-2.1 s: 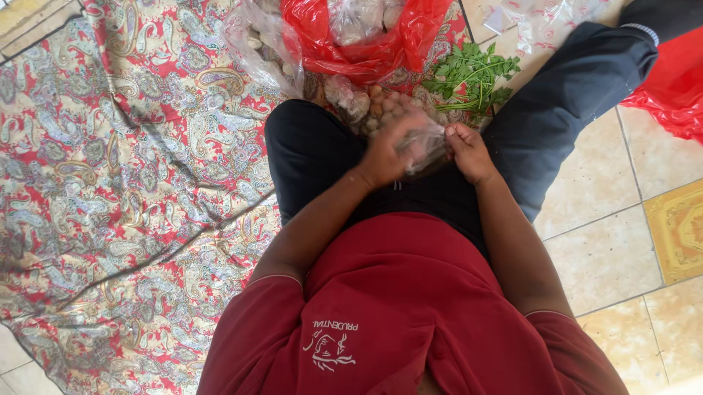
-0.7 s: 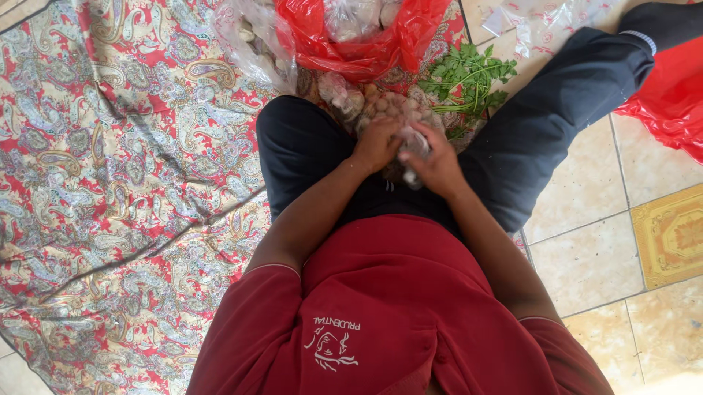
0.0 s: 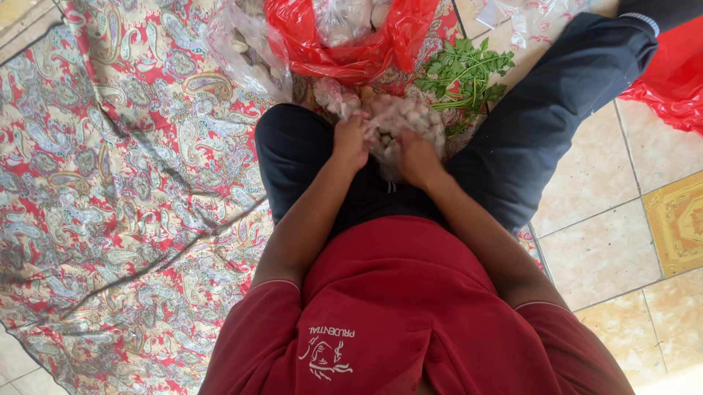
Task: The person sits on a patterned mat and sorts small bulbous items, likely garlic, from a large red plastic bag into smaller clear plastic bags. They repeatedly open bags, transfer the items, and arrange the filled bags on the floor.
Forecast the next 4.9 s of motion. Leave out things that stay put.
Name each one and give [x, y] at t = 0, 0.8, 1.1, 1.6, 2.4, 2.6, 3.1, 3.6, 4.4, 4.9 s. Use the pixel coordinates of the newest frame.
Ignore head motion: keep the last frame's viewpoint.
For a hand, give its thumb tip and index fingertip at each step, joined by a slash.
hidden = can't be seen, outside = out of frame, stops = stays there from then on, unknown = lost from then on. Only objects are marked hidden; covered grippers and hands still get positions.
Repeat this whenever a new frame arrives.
clear bag of small round bulbs: [398, 132] [418, 121] [423, 99] [429, 96] [427, 93] [424, 99] [460, 70] stops
empty clear plastic bags with red print: [538, 16] [538, 16] [538, 16] [538, 16] [538, 16] [538, 16] [538, 16] outside [449, 87] [436, 109]
left hand: [359, 109]/[364, 113] [393, 117]/[392, 123] [364, 90]/[364, 103] [389, 109]/[365, 89] [390, 96]/[390, 93] [371, 74]/[379, 70] [323, 108]/[313, 86] [300, 95]/[289, 85] [398, 122]/[401, 108] [389, 129]/[393, 118]
right hand: [398, 144]/[400, 132] [442, 123]/[453, 98] [466, 111]/[474, 86] [424, 133]/[425, 122] [441, 115]/[447, 75] [435, 145]/[426, 126] [517, 85]/[529, 64] [538, 15]/outside [404, 142]/[405, 126] [408, 155]/[408, 138]

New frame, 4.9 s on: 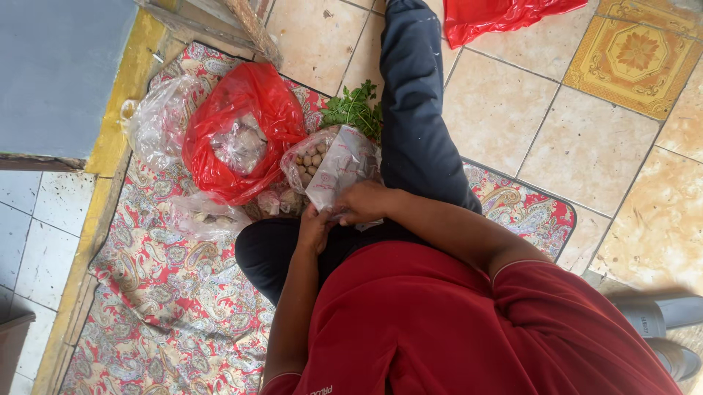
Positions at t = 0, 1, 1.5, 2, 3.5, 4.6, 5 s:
empty clear plastic bags with red print: [344, 173] [376, 151] [376, 151] [364, 175] [339, 184] [366, 198] [356, 199]
left hand: [331, 207]/[331, 197] [467, 110]/[435, 57] [456, 115]/[422, 65] [367, 204]/[346, 187] [360, 198]/[362, 191] [364, 206]/[349, 175] [353, 188]/[350, 178]
right hand: [344, 221]/[338, 208] [471, 114]/[468, 114] [455, 70]/[452, 66] [401, 128]/[398, 122] [357, 189]/[357, 184] [362, 178]/[364, 182] [354, 197]/[353, 178]

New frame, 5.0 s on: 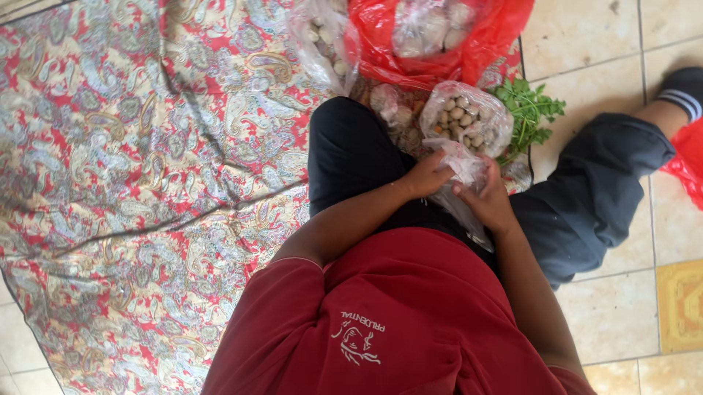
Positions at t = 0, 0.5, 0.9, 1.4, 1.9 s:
empty clear plastic bags with red print: [461, 181] [459, 159] [474, 176] [570, 173] [556, 196]
left hand: [455, 166]/[459, 154] [425, 135]/[416, 113] [458, 184]/[459, 173] [461, 215]/[458, 207] [462, 204]/[471, 177]
right hand: [464, 179]/[477, 163] [506, 156]/[501, 162] [494, 172]/[502, 160] [609, 180]/[612, 171] [563, 206]/[574, 212]

